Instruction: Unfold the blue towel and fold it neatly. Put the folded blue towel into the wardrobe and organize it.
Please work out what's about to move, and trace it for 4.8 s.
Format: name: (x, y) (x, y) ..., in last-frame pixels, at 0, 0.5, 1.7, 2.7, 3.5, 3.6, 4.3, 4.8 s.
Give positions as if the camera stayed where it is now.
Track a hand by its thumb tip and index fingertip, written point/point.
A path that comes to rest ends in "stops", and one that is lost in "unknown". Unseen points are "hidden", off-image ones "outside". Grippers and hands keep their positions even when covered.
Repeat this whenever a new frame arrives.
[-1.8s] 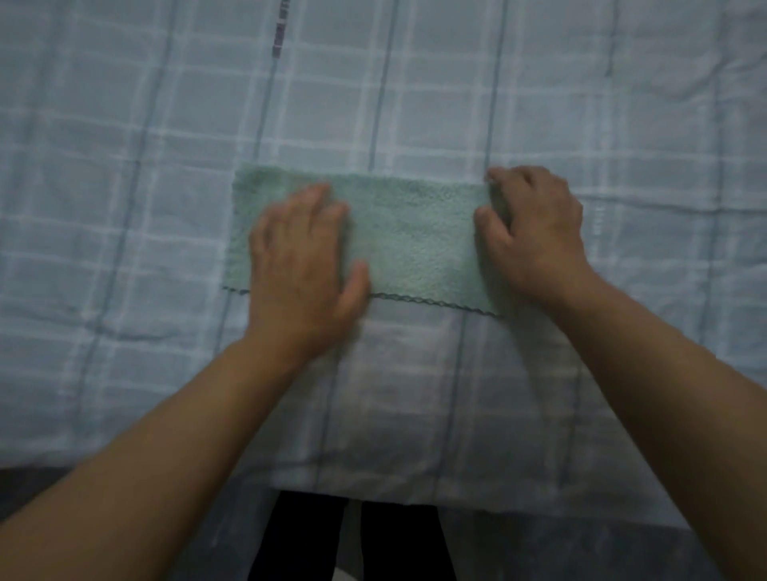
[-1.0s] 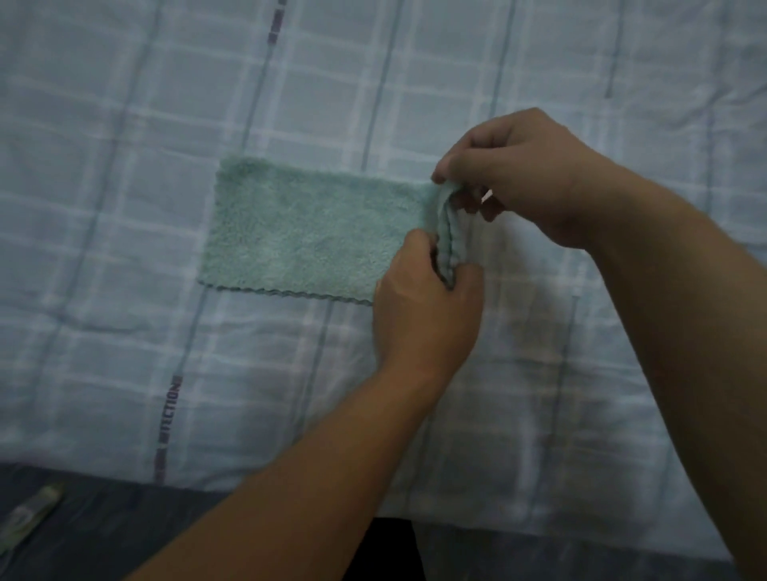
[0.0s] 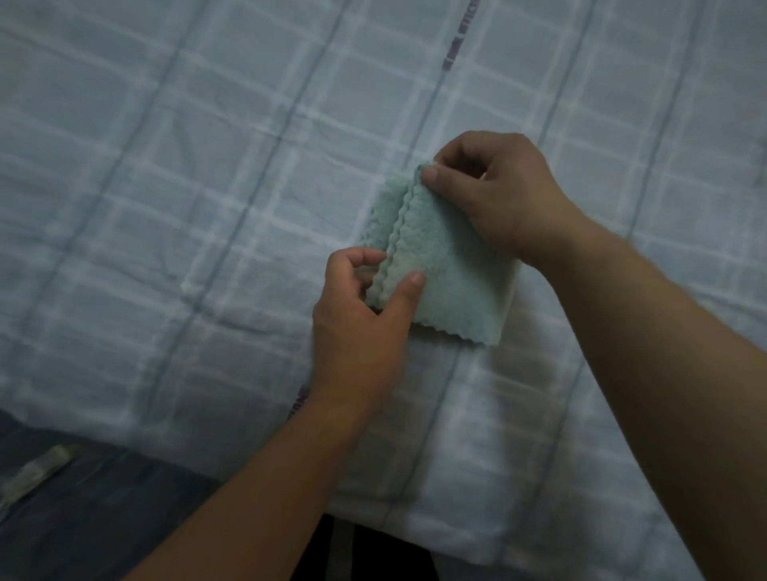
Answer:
light blue-green towel: (441, 258) (422, 257) (435, 254) (528, 285) (494, 247) (501, 250) hidden hidden
left hand: (416, 269)/(386, 258) (385, 276)/(349, 271) (501, 339)/(488, 298) (471, 301)/(480, 278) (471, 247)/(430, 217) (475, 247)/(439, 221) unknown
right hand: (424, 166)/(434, 181) (401, 174)/(416, 177) (495, 216)/(508, 226) (573, 344)/(565, 320) (540, 210)/(564, 218) (534, 216)/(548, 226) unknown

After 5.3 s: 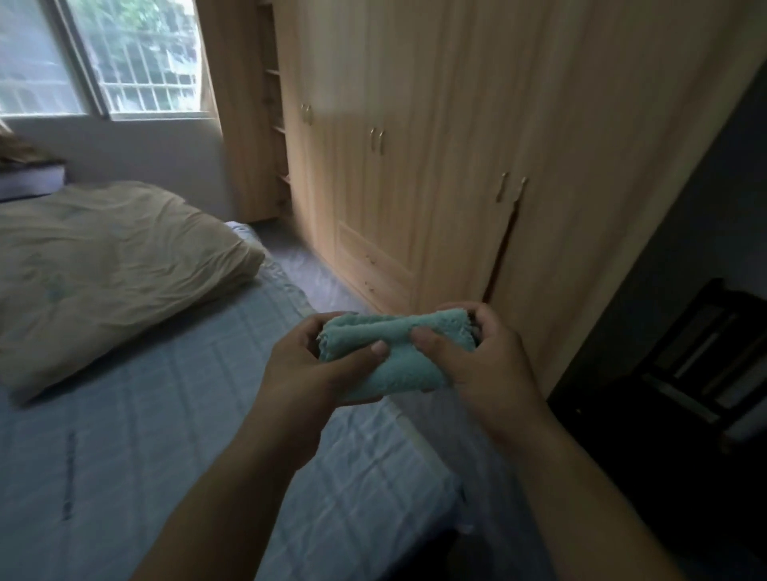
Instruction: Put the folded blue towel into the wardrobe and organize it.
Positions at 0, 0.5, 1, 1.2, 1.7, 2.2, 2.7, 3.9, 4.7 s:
light blue-green towel: (397, 351) (532, 254) (561, 203) (570, 198) (558, 176) (463, 152) (404, 132) (306, 96) (281, 86)
left hand: (383, 352)/(365, 323) (530, 252)/(501, 234) (548, 197)/(537, 193) (560, 194)/(542, 192) (557, 176)/(537, 175) (463, 159)/(447, 156) (403, 131)/(392, 131) (298, 91)/(295, 92) (273, 78)/(271, 80)
right hand: (416, 330)/(435, 314) (561, 246)/(539, 244) (581, 198)/(566, 197) (589, 196)/(574, 195) (576, 174)/(561, 173) (476, 145)/(463, 146) (412, 130)/(401, 128) (314, 86)/(310, 88) (287, 81)/(285, 81)

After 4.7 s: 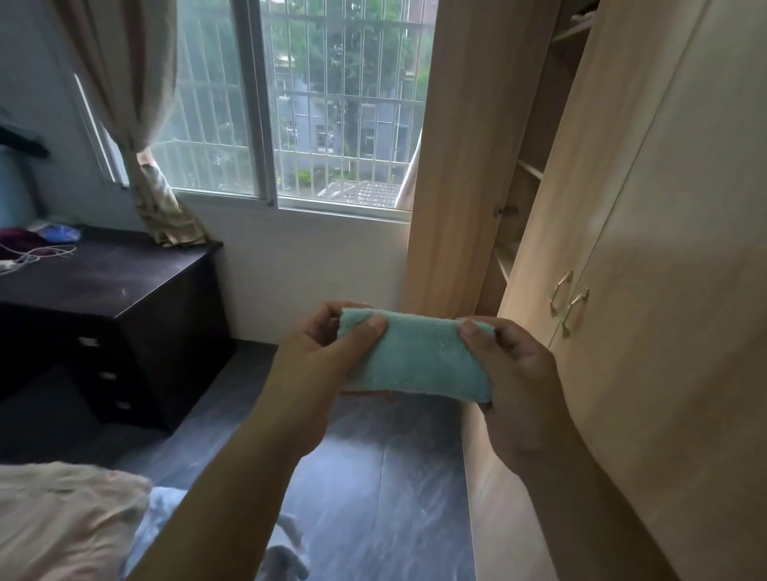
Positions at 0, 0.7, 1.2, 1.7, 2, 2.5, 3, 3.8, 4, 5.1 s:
light blue-green towel: (417, 355) (395, 225) (432, 225) (424, 243) (422, 239) (453, 266) (469, 298) (480, 337) (484, 340) (502, 346)
bright coral folded towel: hidden hidden hidden (494, 326) (494, 326) (494, 326) (494, 326) (500, 338) (503, 343) (514, 348)
left hand: (381, 326)/(377, 323) (378, 204)/(376, 215) (420, 212)/(417, 216) (417, 229)/(414, 232) (419, 225)/(417, 229) (450, 255)/(450, 258) (470, 288)/(471, 295) (479, 332)/(479, 333) (481, 337)/(481, 336) (491, 338)/(497, 338)
right hand: (468, 326)/(459, 325) (427, 215)/(426, 219) (454, 217)/(452, 224) (440, 242)/(439, 241) (436, 241)/(437, 240) (463, 271)/(466, 270) (475, 302)/(478, 300) (486, 334)/(488, 342) (487, 340)/(492, 346) (491, 339)/(499, 349)

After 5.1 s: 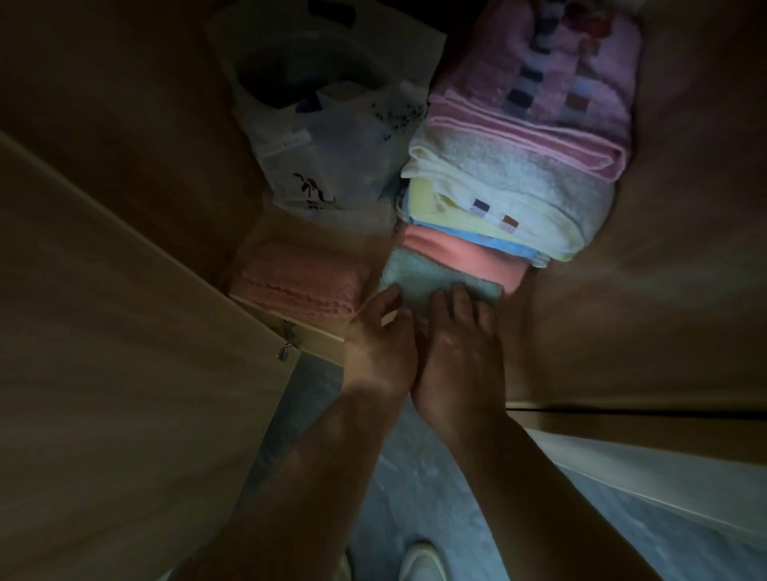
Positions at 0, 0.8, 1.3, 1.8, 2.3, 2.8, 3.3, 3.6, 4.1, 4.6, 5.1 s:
light blue-green towel: (439, 287) (448, 298) (448, 298) (448, 298) (448, 298) (448, 298) (448, 298) (440, 290) (447, 291) (458, 274) (454, 279)
dusty pink folded towel: (301, 280) (298, 279) (328, 303) (357, 322) (414, 342) (427, 357) (436, 362) (428, 354) (431, 350) (436, 329) (437, 336)
left hand: (401, 308)/(397, 283) (314, 306)/(317, 278) (334, 305)/(324, 276) (358, 333)/(344, 296) (425, 348)/(397, 320) (397, 371)/(393, 333) (425, 371)/(435, 332) (406, 354)/(408, 309) (402, 359)/(415, 310) (426, 327)/(435, 284) (408, 347)/(428, 300)
right hand: (422, 321)/(439, 300) (390, 354)/(395, 308) (384, 335)/(391, 290) (381, 318)/(384, 287) (440, 372)/(431, 332) (431, 374)/(425, 338) (431, 377)/(437, 340) (442, 385)/(459, 348) (446, 367)/(450, 315) (443, 327)/(458, 289) (427, 351)/(457, 310)

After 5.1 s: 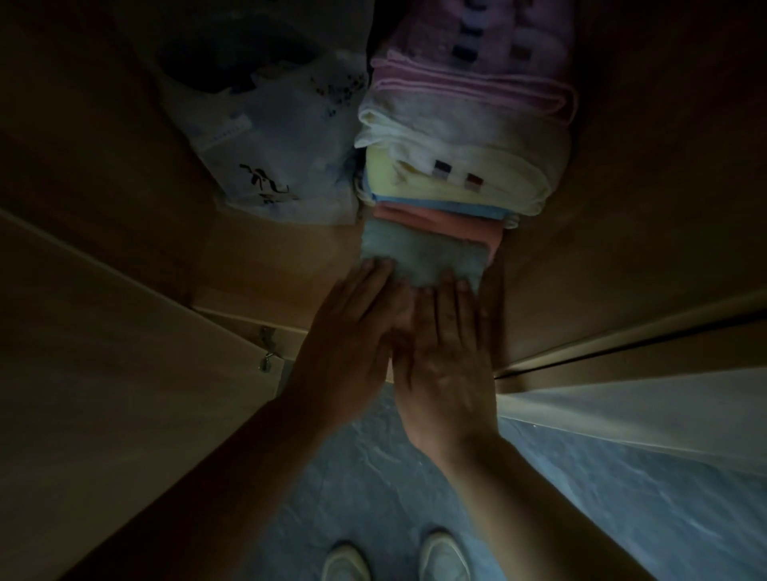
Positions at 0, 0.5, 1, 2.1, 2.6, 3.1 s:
light blue-green towel: (424, 254) (425, 254) (424, 244) (428, 253) (442, 259) (458, 261)
dusty pink folded towel: (417, 316) (416, 317) (416, 311) (421, 321) (436, 330) (447, 332)
left hand: (387, 329)/(401, 279) (404, 289)/(401, 241) (411, 273)/(405, 226) (399, 315)/(383, 289) (398, 299)/(387, 260) (413, 219)/(414, 218)
right hand: (406, 330)/(431, 284) (410, 285)/(445, 242) (416, 269)/(445, 229) (417, 364)/(456, 319) (426, 370)/(465, 317) (415, 322)/(452, 279)

